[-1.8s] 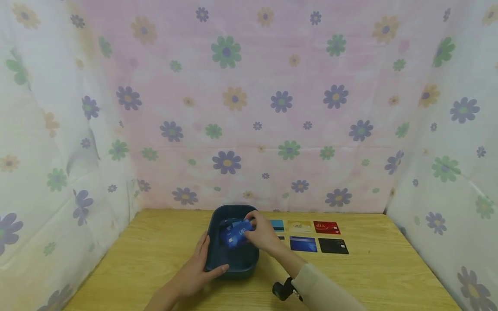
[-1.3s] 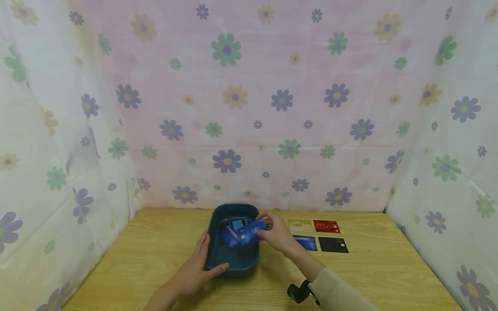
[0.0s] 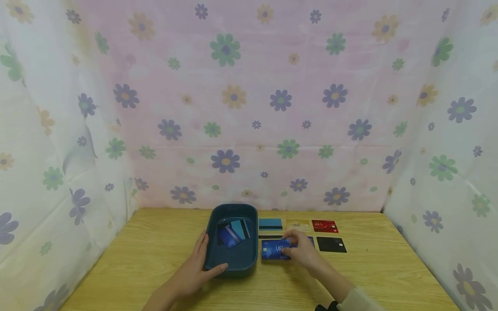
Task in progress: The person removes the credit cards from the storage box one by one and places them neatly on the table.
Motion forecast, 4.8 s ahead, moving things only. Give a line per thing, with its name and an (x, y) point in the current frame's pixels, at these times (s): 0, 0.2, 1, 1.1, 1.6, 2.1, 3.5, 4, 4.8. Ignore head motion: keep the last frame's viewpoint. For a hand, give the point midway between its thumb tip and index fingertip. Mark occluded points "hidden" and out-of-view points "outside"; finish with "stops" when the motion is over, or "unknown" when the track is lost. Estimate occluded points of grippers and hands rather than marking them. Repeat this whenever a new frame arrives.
blue VIP card: (277, 249) (276, 256) (273, 260) stops
right hand: (277, 245) (276, 252) (273, 257) (273, 257) (273, 257) (273, 258) (240, 233) (227, 230) (227, 240)

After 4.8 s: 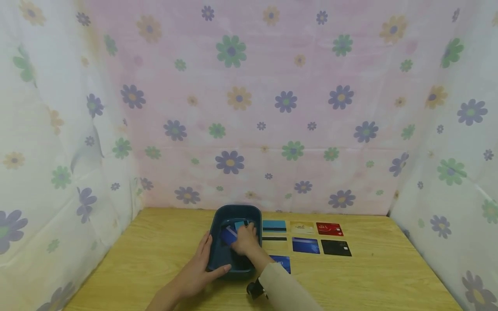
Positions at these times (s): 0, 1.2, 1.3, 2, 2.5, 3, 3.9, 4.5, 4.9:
dark blue card with silver stripe: (230, 235) (230, 233) (230, 233) (233, 230) (234, 227) (244, 231) (273, 232) (296, 241) (305, 247)
right hand: (230, 241) (231, 229) (232, 229) (233, 226) (236, 222) (245, 225) (274, 228) (296, 236) (305, 243)

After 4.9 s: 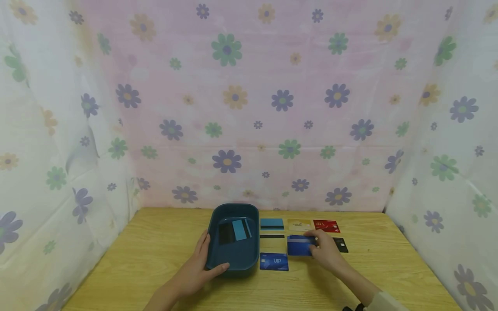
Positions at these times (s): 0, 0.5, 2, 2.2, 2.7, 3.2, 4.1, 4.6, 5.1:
dark blue card with silver stripe: (302, 245) (308, 259) (306, 263) stops
right hand: (302, 241) (305, 254) (301, 262) (301, 261) (289, 244) (268, 237) (238, 231) (225, 231) (233, 227)

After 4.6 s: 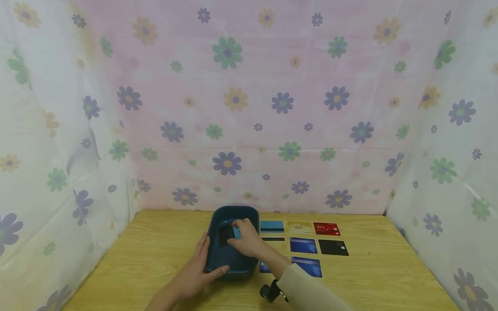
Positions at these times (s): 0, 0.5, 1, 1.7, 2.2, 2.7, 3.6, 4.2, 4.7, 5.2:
light blue card with black stripe: (237, 232) (238, 230) (234, 235) (230, 238) (229, 238) (227, 238) (227, 237) (228, 235) (230, 227) (239, 230)
right hand: (225, 233) (233, 229) (229, 235) (230, 238) (226, 239) (225, 239) (234, 232) (232, 230) (234, 222) (242, 223)

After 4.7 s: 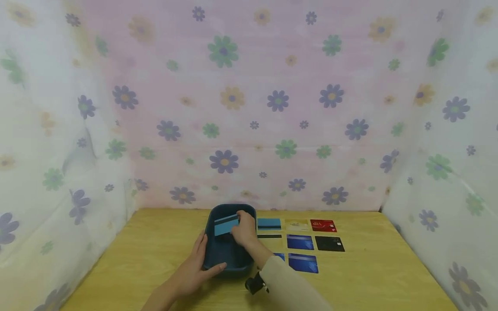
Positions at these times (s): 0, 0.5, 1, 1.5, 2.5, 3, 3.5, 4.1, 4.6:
light blue card with black stripe: (227, 225) (235, 227) (245, 229) (257, 232) (288, 241) (310, 248) (331, 257) (335, 262) (334, 262)
right hand: (232, 220) (239, 221) (248, 223) (260, 228) (291, 237) (314, 244) (334, 253) (337, 258) (336, 258)

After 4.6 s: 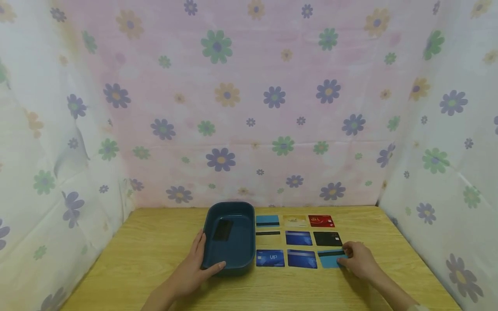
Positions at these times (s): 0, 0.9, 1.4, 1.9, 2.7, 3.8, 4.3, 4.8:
right hand: (335, 254) (334, 254) (290, 233) (254, 227) (224, 228) (220, 229) (222, 230) (224, 223)

